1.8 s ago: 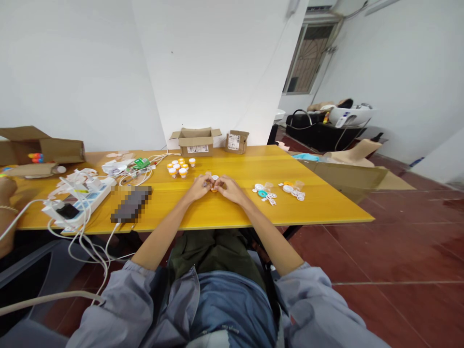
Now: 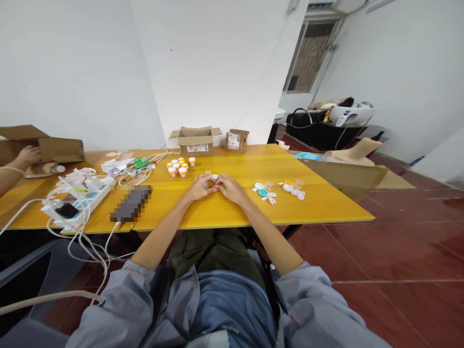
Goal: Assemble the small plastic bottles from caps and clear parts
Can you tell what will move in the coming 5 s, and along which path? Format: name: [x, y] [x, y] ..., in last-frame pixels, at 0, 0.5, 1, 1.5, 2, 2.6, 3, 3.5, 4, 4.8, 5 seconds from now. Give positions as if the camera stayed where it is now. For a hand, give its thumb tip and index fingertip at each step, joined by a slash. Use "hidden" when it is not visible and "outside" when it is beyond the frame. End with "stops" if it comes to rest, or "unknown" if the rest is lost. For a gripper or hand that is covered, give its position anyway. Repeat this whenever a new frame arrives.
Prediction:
right hand: [214, 187]/[213, 189] [215, 187]/[213, 189] [215, 187]/[213, 189] [219, 180]/[213, 183] [219, 182]/[217, 183] [218, 178]/[221, 181] stops

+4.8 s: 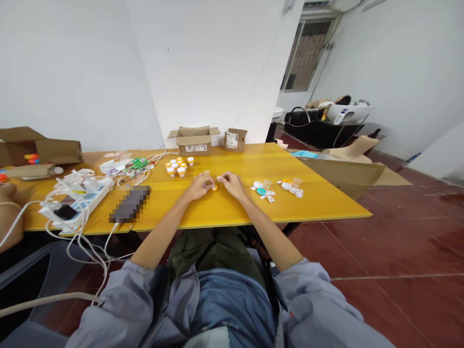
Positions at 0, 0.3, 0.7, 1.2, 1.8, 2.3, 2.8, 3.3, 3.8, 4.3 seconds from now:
right hand: [216, 178]/[219, 182] [216, 178]/[219, 181] [216, 177]/[220, 181] [217, 174]/[221, 181] [215, 173]/[220, 182] [213, 174]/[220, 183] [213, 178]/[220, 184] [216, 183]/[217, 184] [216, 188]/[215, 190] [217, 188]/[215, 189]

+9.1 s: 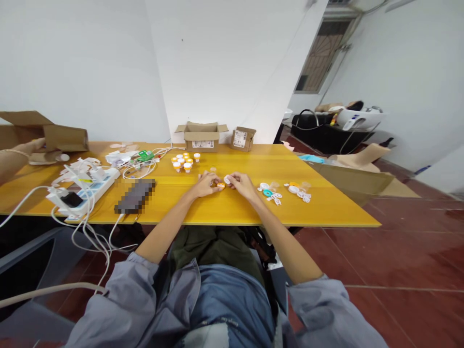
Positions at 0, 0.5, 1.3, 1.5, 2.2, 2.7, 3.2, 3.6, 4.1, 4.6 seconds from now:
right hand: [223, 176]/[225, 183] [221, 180]/[220, 184] [219, 185]/[215, 186] [219, 185]/[214, 187] [220, 185]/[215, 187] [220, 187]/[214, 182] [220, 188]/[215, 184] [218, 188]/[217, 183] [220, 185]/[221, 181] [221, 184]/[221, 180]

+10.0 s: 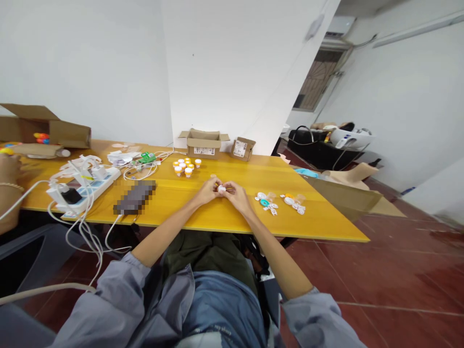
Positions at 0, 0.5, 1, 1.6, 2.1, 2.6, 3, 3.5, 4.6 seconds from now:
left hand: [227, 195]/[221, 188] [223, 195]/[222, 190] [210, 186]/[214, 181] [200, 186]/[204, 187] [200, 184]/[204, 184] [209, 187]/[208, 185] [210, 188]/[210, 187] [211, 181]/[213, 185] [211, 184]/[215, 181]
right hand: [217, 190]/[220, 190] [218, 189]/[218, 190] [219, 189]/[216, 190] [214, 188]/[210, 186] [207, 189]/[207, 189] [212, 182]/[212, 184] [216, 180]/[213, 180] [216, 180]/[215, 181] [213, 183]/[208, 181]

